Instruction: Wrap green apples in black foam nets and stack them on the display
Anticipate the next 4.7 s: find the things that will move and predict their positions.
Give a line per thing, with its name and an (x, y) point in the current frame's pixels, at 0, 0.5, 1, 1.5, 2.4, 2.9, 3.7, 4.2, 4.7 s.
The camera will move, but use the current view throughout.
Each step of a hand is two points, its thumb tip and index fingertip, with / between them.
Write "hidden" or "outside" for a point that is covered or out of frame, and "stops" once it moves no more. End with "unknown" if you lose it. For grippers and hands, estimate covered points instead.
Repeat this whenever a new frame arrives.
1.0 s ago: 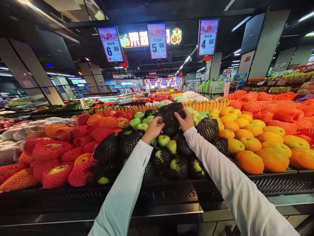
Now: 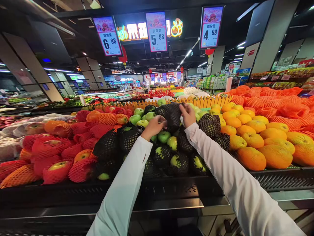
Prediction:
bunch of black foam nets: (170, 115) (183, 104) (184, 105) (182, 105) stops
green apple: hidden (140, 123) (140, 123) (141, 120) (158, 106) (162, 115) (164, 118) (164, 117) (171, 117)
black foam net: hidden hidden hidden hidden (162, 124) (168, 120) (164, 118) (165, 118) (171, 117)
left hand: (172, 125)/(168, 126) (162, 118)/(165, 117) (149, 128)/(143, 121) (152, 122)/(142, 113) (146, 104)/(151, 99) (161, 110)/(166, 107) (155, 110)/(164, 113) (159, 108)/(157, 113) (163, 111)/(159, 114)
right hand: (179, 105)/(183, 109) (190, 102)/(190, 104) (186, 105)/(189, 104) (179, 110)/(182, 107) (161, 129)/(157, 127) (170, 112)/(169, 112) (172, 108)/(172, 109) (169, 120)/(167, 110) unknown

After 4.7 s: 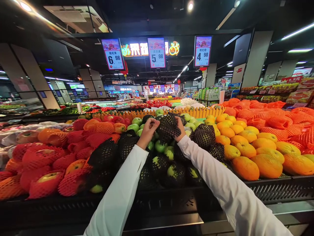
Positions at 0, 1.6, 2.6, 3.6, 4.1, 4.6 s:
green apple: (168, 127) (170, 122) (163, 126) (159, 123) (163, 126) (168, 124)
black foam net: (168, 127) (170, 122) (164, 125) (159, 123) (163, 126) (168, 125)
left hand: (160, 121)/(157, 124) (162, 123)/(160, 124) (169, 138)/(159, 116) (167, 132)/(154, 114) (155, 120)/(153, 117) (164, 133)/(162, 120)

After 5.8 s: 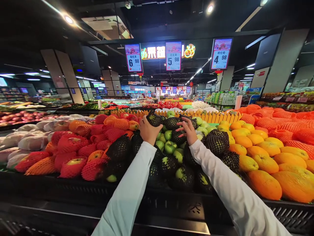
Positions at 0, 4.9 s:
left hand: (161, 125)/(148, 115) outside

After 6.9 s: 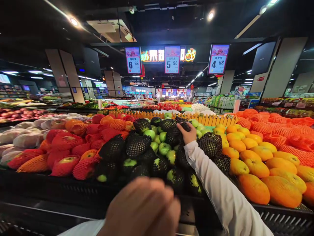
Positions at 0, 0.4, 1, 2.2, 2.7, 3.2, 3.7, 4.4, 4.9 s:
green apple: (150, 134) (150, 134) hidden hidden (152, 135) (159, 125) (165, 132) (164, 129) (167, 130)
right hand: (177, 124)/(179, 125) (179, 124)/(182, 125) (190, 120)/(186, 126) (178, 130)/(182, 119) (181, 130)/(179, 123) (184, 127)/(182, 123) (180, 128)/(181, 128) (176, 136)/(176, 126) (179, 125)/(178, 125)

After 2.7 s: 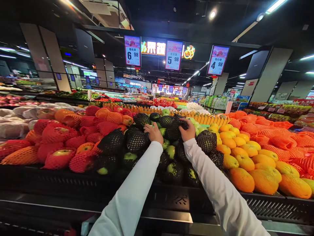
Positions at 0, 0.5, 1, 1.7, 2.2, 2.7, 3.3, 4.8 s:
green apple: (153, 130) (162, 121) (171, 128) (167, 125) (169, 126) (173, 127) (178, 123) (175, 127)
black foam net: hidden hidden hidden (177, 128) (177, 126) (176, 121) (173, 120) (176, 126)
left hand: (154, 132)/(153, 125) (166, 122)/(157, 117) (174, 131)/(171, 125) (172, 128)/(163, 123) (167, 135)/(168, 120) (170, 131)/(172, 119) (165, 122)/(164, 124) (179, 140)/(176, 117)
right hand: (181, 127)/(179, 120) (184, 124)/(181, 120) (180, 124)/(181, 125) (176, 132)/(176, 123) (181, 122)/(178, 122) (164, 134)/(173, 117) (170, 126)/(182, 114) (175, 127)/(179, 123)

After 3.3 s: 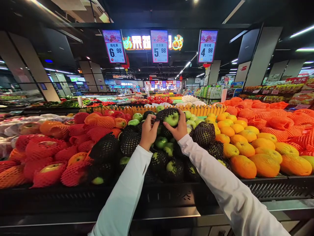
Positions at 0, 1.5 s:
black foam net: (166, 116) (170, 122)
left hand: (158, 120)/(157, 121) (175, 136)/(169, 112)
right hand: (164, 123)/(175, 108) (169, 123)/(173, 118)

